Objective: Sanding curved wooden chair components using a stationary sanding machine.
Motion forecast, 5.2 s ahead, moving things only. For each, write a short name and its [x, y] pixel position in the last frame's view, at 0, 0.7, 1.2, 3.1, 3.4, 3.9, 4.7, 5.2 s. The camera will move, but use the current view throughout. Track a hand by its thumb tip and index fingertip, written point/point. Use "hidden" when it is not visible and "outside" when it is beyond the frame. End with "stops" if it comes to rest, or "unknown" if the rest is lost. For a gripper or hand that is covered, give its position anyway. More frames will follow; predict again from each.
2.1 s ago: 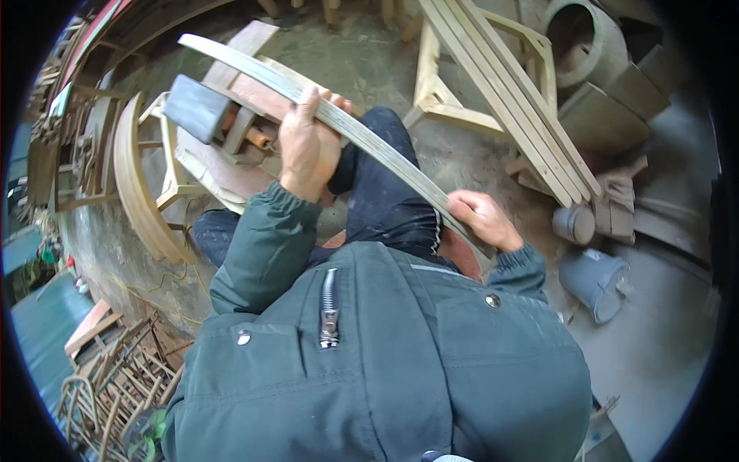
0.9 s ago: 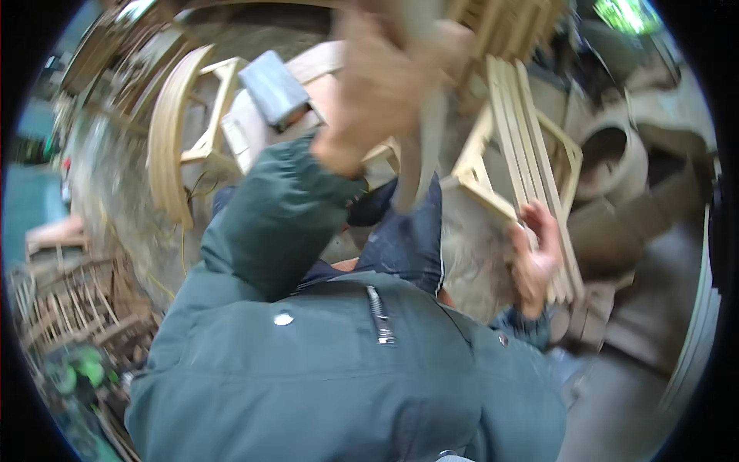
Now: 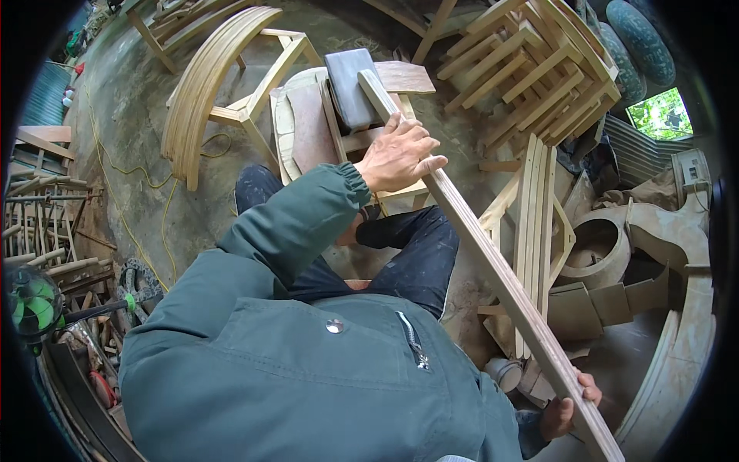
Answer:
curved wooden chair slat: [479, 243] [433, 197] [401, 140] [424, 179] [390, 123] [361, 85] [426, 201] [433, 170]
left hand: [441, 163]/[436, 142] [393, 102]/[389, 74] [369, 54]/[368, 33] [378, 81]/[369, 60] [358, 40]/[352, 22] [349, 26]/[341, 5] [414, 164]/[385, 124] [453, 178]/[443, 173]
right hand: [564, 405]/[588, 385] [493, 334]/[515, 323] [447, 257]/[469, 241] [499, 321]/[510, 309] [431, 228]/[449, 214] [373, 139]/[391, 131] [464, 327]/[481, 309] [461, 316]/[467, 283]

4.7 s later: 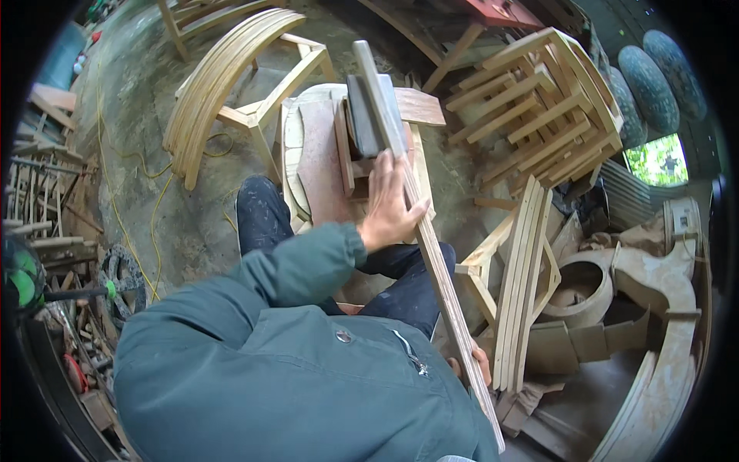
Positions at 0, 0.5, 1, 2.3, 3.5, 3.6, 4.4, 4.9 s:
curved wooden chair slat: [427, 237] [438, 208] [420, 173] [392, 113] [363, 70] [372, 78] [433, 270] [448, 297]
left hand: [420, 199]/[397, 157] [458, 218]/[447, 211] [434, 185]/[422, 137] [384, 76]/[375, 61] [344, 198]/[327, 169] [357, 197]/[346, 171] [419, 175]/[417, 186] [335, 142]/[346, 145]
right hand: [451, 358]/[469, 342] [451, 350]/[458, 317] [433, 327]/[461, 296] [409, 182]/[422, 155] [398, 112]/[392, 86] [409, 140]/[402, 108] [500, 377]/[503, 371] [481, 347]/[496, 334]

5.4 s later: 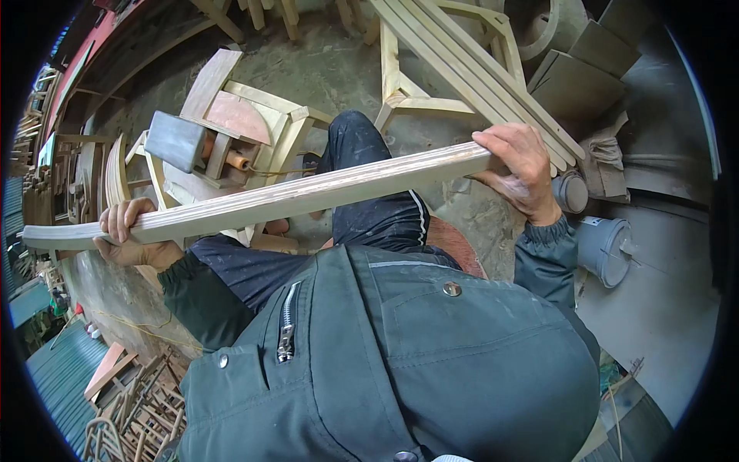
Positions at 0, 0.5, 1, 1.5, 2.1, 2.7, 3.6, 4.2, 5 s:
curved wooden chair slat: [283, 200] [207, 199] [200, 202] [96, 173] [295, 137] [222, 124] [286, 133] [173, 141] [237, 123]
left hand: [97, 244]/[103, 233] [133, 185]/[138, 188] [118, 183]/[127, 186] [131, 167]/[99, 173] [277, 137]/[267, 119] [241, 134]/[205, 93] [338, 165]/[293, 132] [216, 150]/[183, 136] [242, 119]/[261, 109]
right hand: [478, 171]/[480, 136] [378, 199]/[373, 153] [377, 182]/[354, 170] [359, 154]/[359, 78] [665, 165]/[647, 115] [281, 128]/[288, 106] [578, 237]/[592, 155] [213, 154]/[194, 145] [395, 222]/[387, 172]

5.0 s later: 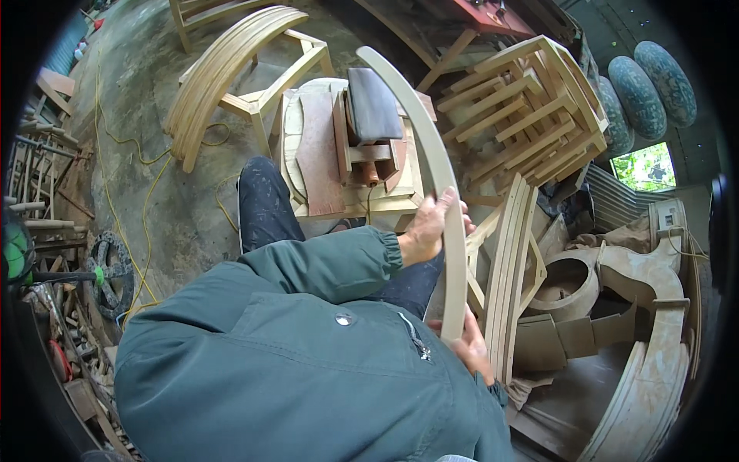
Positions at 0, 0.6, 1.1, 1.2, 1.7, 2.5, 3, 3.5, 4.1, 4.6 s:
curved wooden chair slat: [445, 185] [425, 181] [402, 127] [398, 120] [375, 70] [415, 174] [400, 121] [387, 92] [426, 149] [431, 159]
left hand: [449, 189]/[456, 196] [435, 170]/[430, 135] [399, 97]/[389, 78] [391, 85]/[382, 70] [364, 42]/[359, 36] [410, 148]/[405, 126] [393, 87]/[386, 74] [380, 57]/[377, 49] [450, 182]/[438, 157] [448, 186]/[438, 151]
right hand: [462, 332]/[461, 302] [432, 339]/[453, 313] [427, 261]/[441, 232] [424, 238]/[437, 210] [403, 127]/[410, 108] [463, 333]/[471, 300] [429, 246]/[451, 209] [378, 98]/[395, 88] [449, 285]/[462, 259] [435, 299]/[460, 271]

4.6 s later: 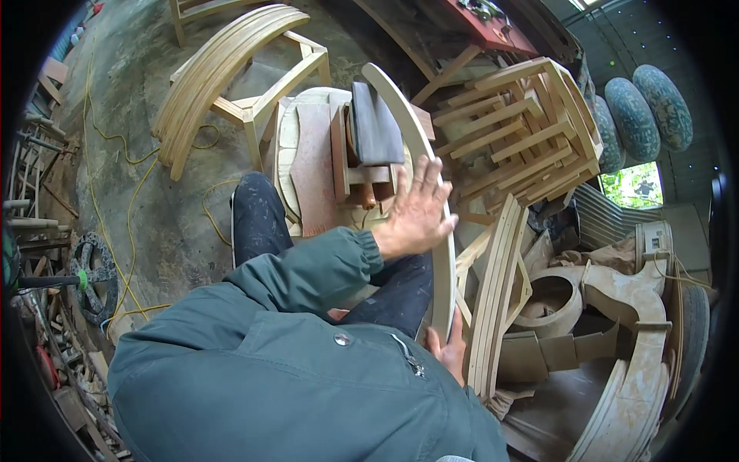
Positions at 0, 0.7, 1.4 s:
curved wooden chair slat: [436, 191] [405, 158] [427, 282]
left hand: [451, 220]/[444, 183] [395, 197]/[395, 198] [435, 165]/[432, 176]
right hand: [431, 328]/[456, 301] [439, 268]/[444, 231] [475, 388]/[477, 385]

